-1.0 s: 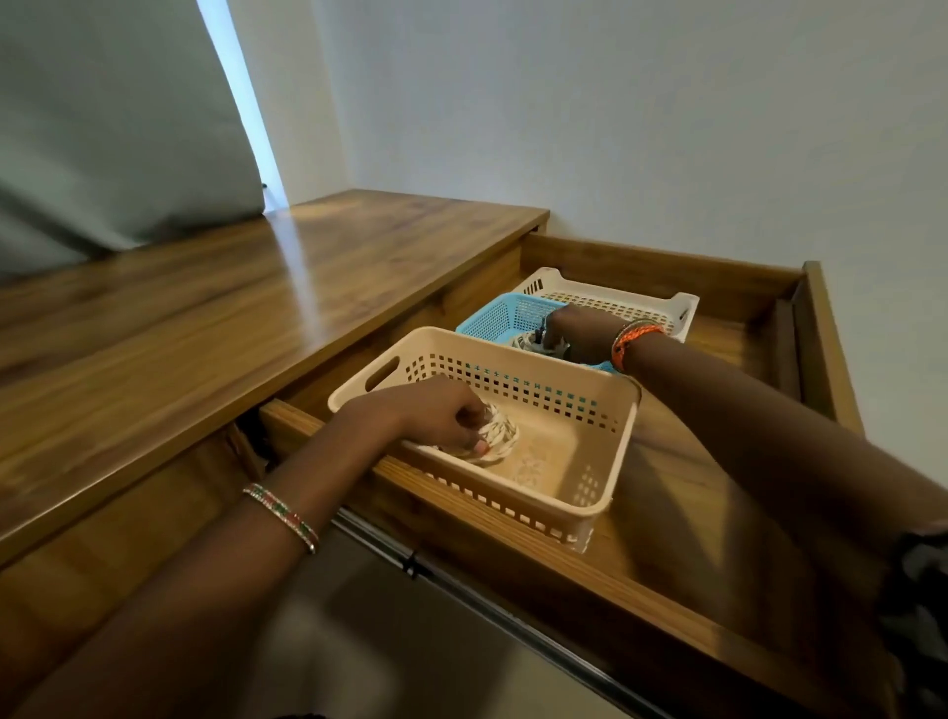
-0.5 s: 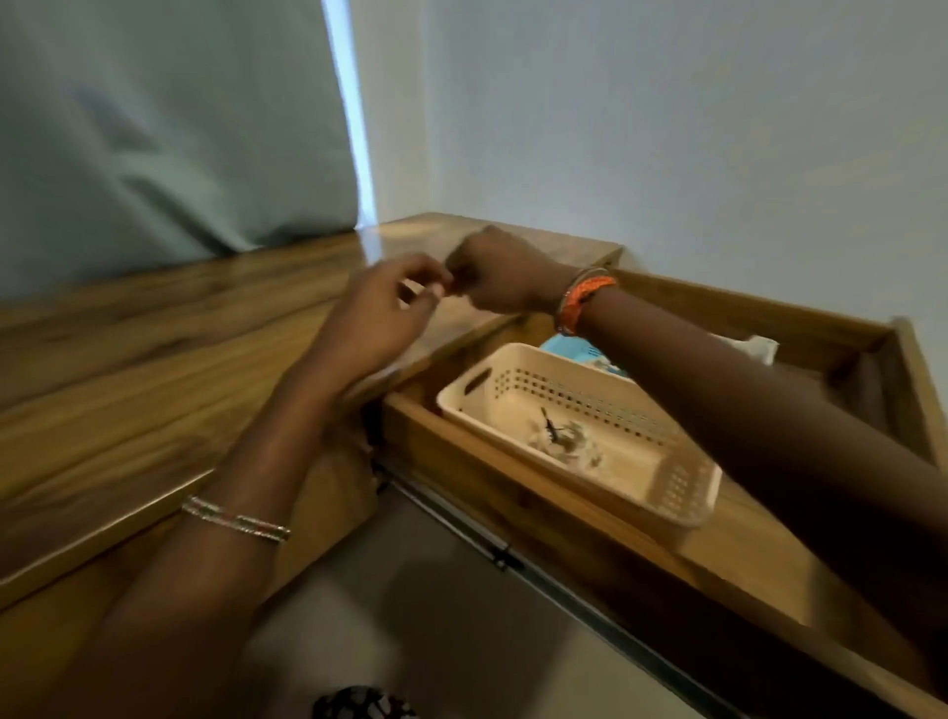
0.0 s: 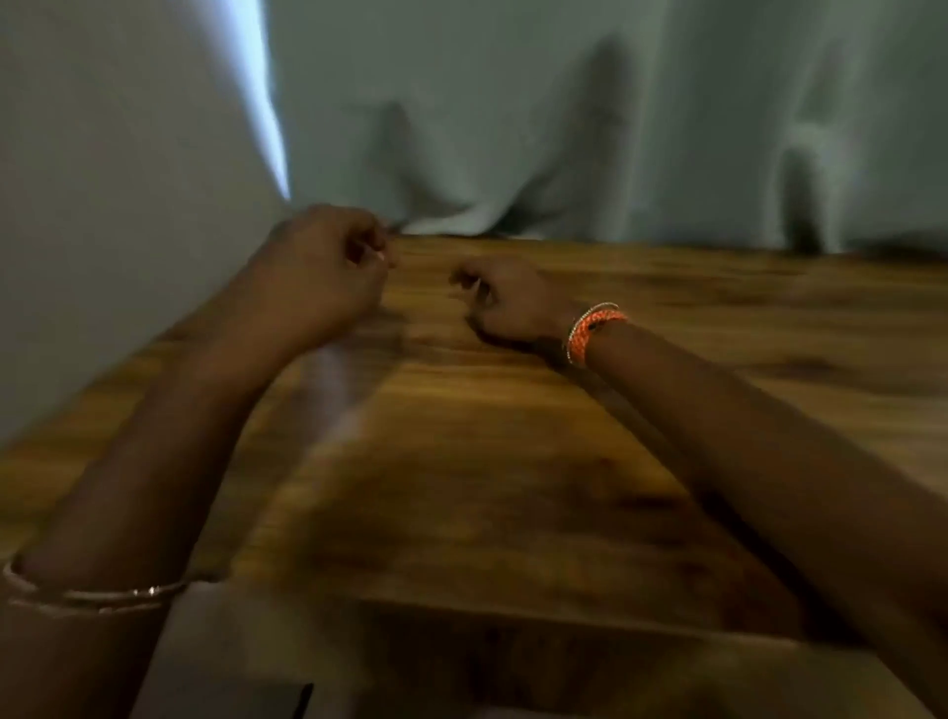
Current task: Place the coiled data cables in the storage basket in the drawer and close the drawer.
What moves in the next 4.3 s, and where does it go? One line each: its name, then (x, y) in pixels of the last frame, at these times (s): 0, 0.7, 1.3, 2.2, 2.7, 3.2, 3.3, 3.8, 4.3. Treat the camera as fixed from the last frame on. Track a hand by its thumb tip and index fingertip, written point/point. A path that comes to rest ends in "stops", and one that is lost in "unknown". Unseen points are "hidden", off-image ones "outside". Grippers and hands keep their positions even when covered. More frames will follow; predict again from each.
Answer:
small coiled white cable: hidden (449, 288) outside outside outside outside outside outside hidden
left hand: (374, 248)/(391, 251) (397, 287)/(416, 290) outside outside outside unknown
right hand: (475, 310)/(455, 279) (454, 317)/(448, 279) unknown

